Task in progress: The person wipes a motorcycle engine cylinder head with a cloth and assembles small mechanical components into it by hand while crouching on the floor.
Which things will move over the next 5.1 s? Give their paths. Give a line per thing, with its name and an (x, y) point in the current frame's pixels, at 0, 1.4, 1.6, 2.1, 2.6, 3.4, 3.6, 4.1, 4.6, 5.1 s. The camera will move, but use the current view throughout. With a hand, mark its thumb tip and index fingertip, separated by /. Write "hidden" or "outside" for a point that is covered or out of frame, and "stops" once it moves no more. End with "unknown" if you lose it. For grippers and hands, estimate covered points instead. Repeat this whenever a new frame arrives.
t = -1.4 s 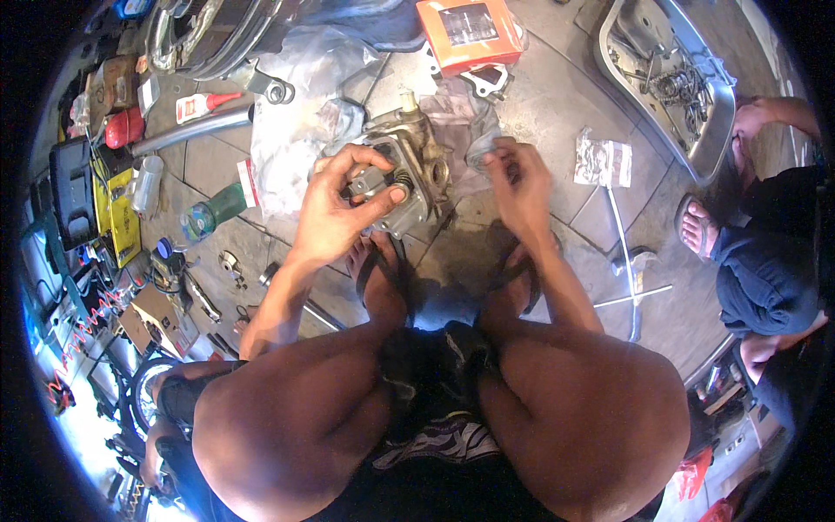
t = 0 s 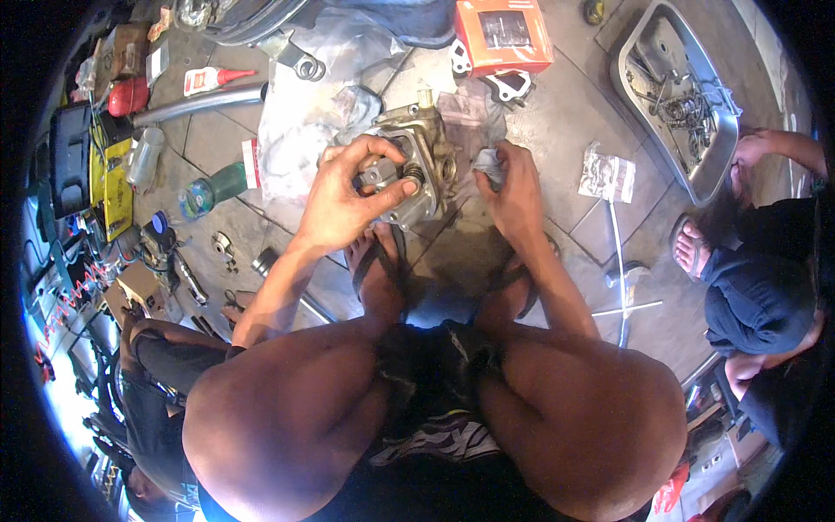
right hand: (484, 170)/(496, 150) (522, 161)/(521, 142) (522, 163)/(527, 139) (495, 171)/(485, 152) (493, 174)/(490, 161) (489, 174)/(483, 160) (484, 167)/(480, 151) (475, 167)/(480, 150) (477, 176)/(478, 157) (469, 167)/(473, 152)

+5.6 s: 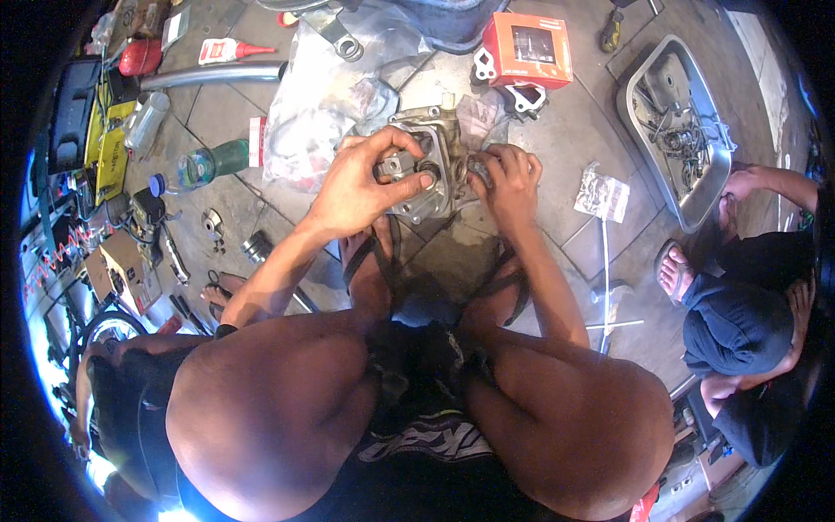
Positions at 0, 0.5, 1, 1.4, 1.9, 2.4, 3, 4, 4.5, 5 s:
metal engine cylinder head: (420, 163) (416, 162) (415, 163) (424, 162) (427, 167) (404, 169) (350, 178) (457, 162) (432, 149) (395, 142)
grey and pink cloth rag: (481, 133) (480, 129) (480, 131) (486, 137) (479, 147) (465, 149) (471, 150) (488, 166) (469, 135) (536, 154)
left hand: (426, 183)/(416, 158) (422, 182)/(411, 156) (424, 183)/(414, 158) (427, 183)/(418, 157) (381, 182)/(375, 151) (365, 182)/(363, 128) (314, 188)/(326, 124) (452, 190)/(454, 158) (403, 161)/(399, 136) (364, 163)/(360, 134)
right hand: (472, 174)/(483, 159) (478, 161)/(487, 146) (482, 160)/(488, 146) (496, 163)/(502, 151) (487, 167)/(489, 150) (469, 171)/(470, 154) (476, 190)/(476, 169) (478, 181)/(467, 162) (463, 184)/(465, 163) (573, 176)/(591, 169)

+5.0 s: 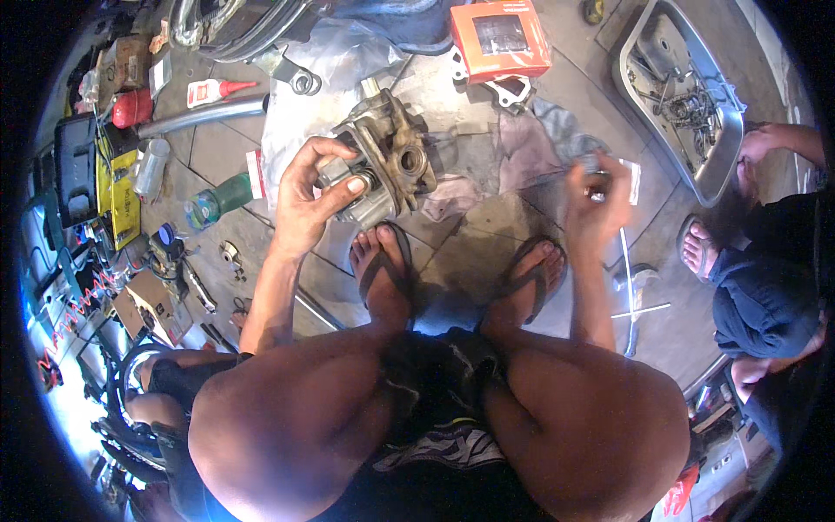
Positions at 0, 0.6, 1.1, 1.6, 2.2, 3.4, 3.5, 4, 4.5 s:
metal engine cylinder head: (382, 159) (443, 170) (456, 160) (437, 166) (462, 159) (477, 159) (480, 158) (485, 155) (490, 149)
grey and pink cloth rag: (535, 146) (520, 134) (527, 137) (526, 146) (531, 142) (535, 128) (537, 126) (544, 126) (544, 126)
left hand: (354, 185)/(346, 157) (438, 195)/(431, 165) (459, 184)/(448, 157) (410, 184)/(406, 159) (446, 181)/(441, 154) (495, 181)/(482, 155) (498, 183)/(487, 157) (499, 178)/(490, 149) (504, 172)/(494, 148)
right hand: (576, 165)/(594, 155) (502, 174)/(502, 159) (503, 168)/(501, 161) (526, 173)/(516, 161) (502, 170)/(501, 151) (513, 171)/(509, 146) (513, 174)/(512, 149) (516, 172)/(514, 152) (520, 174)/(522, 148)

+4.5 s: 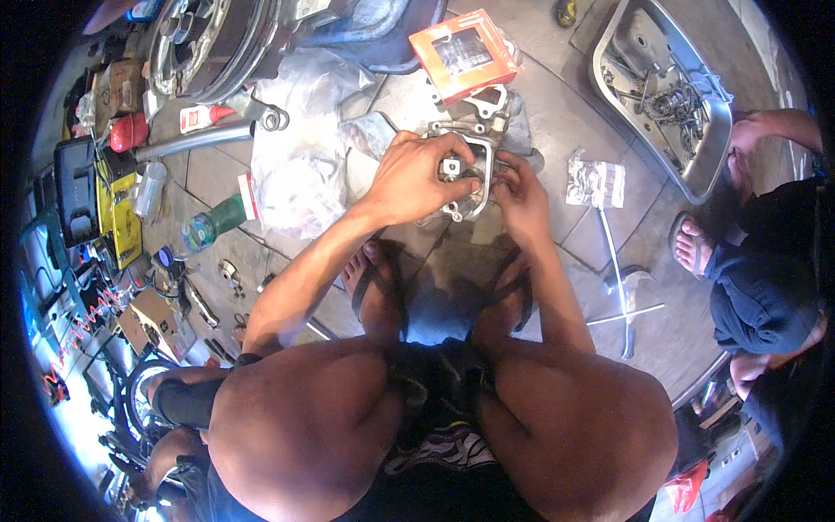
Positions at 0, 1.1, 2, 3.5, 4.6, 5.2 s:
metal engine cylinder head: (465, 164) (473, 168) (475, 165) (464, 167) (464, 184) (465, 187)
left hand: (476, 188)/(466, 164) (482, 190)/(474, 164) (489, 182)/(481, 157) (482, 185)/(470, 159) (475, 197)/(466, 170) (477, 198)/(471, 172)

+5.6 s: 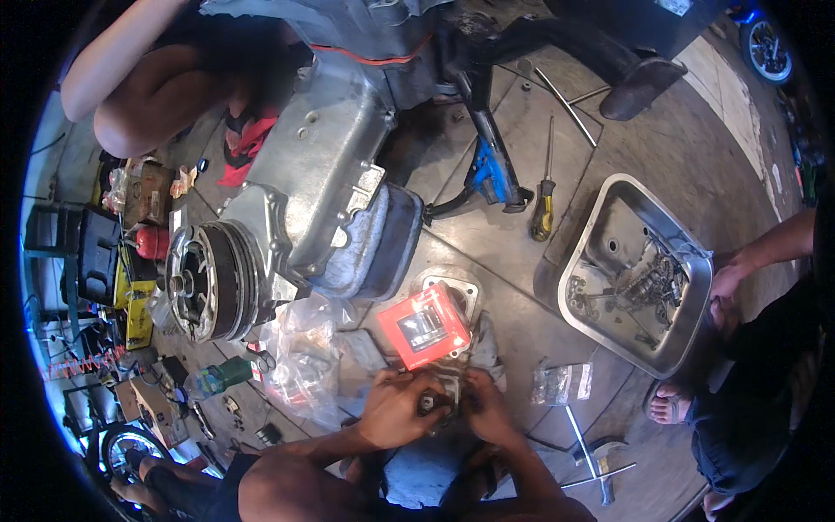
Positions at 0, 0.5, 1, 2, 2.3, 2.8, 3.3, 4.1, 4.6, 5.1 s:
metal engine cylinder head: (440, 397) (440, 394) (441, 389) (431, 397) (443, 393) (443, 394) (437, 395) (432, 393) (423, 394) (423, 394)
small clear plastic parts bag: (562, 384) (562, 384) (562, 384) (562, 384) (562, 384) (562, 384) (562, 384) (570, 392) (466, 425) (370, 401)
left hand: (448, 411)/(440, 391) (454, 408)/(444, 388) (451, 402)/(441, 388) (425, 385)/(428, 368) (427, 383)/(434, 367) (428, 387)/(436, 371) (431, 387)/(437, 375) (451, 410)/(453, 396) (441, 415)/(448, 387) (356, 407)/(348, 385)
right hand: (461, 398)/(463, 373) (464, 394)/(468, 369) (467, 388)/(474, 359) (473, 399)/(492, 374) (448, 406)/(473, 382) (453, 406)/(476, 384) (491, 397)/(504, 381) (549, 397)/(563, 388) (452, 444)/(465, 421) (450, 442)/(459, 429)

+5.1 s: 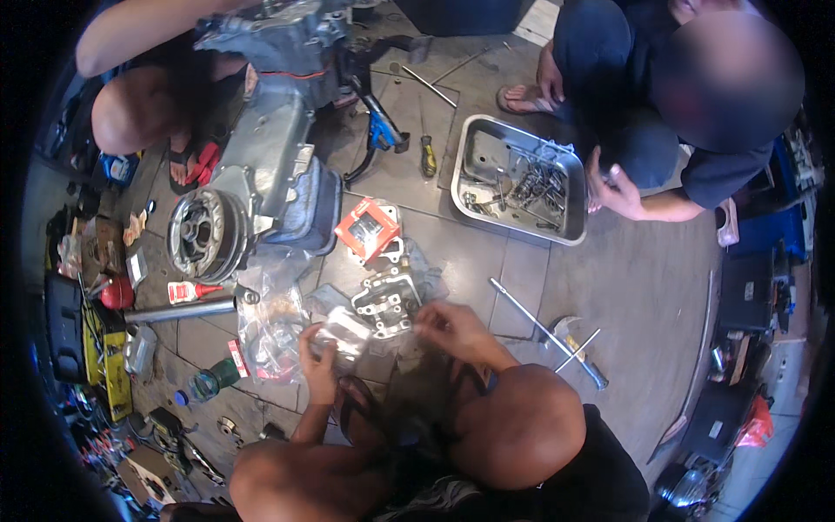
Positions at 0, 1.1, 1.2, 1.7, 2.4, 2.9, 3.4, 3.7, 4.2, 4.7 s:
small clear plastic parts bag: (343, 333) (319, 311) stops
thin metal rod: hidden hidden hidden hidden (367, 322) (347, 340) (345, 339) (348, 332) (350, 346) (300, 339)
left hand: (334, 341)/(321, 326) (338, 348)/(329, 335) (338, 348)/(329, 335) (349, 347)/(341, 337) (360, 345)/(349, 334) (351, 346)/(342, 334) (352, 345)/(341, 333) (351, 342)/(338, 328) (338, 346)/(338, 339) (294, 339)/(305, 331)
right hand: (417, 328)/(420, 319) (501, 198)/(506, 196) (501, 197)/(506, 195) (457, 251)/(454, 247) (359, 338)/(361, 329) (370, 326)/(365, 320) (368, 327)/(364, 327) (373, 326)/(369, 318) (358, 351)/(354, 334) (468, 265)/(471, 258)

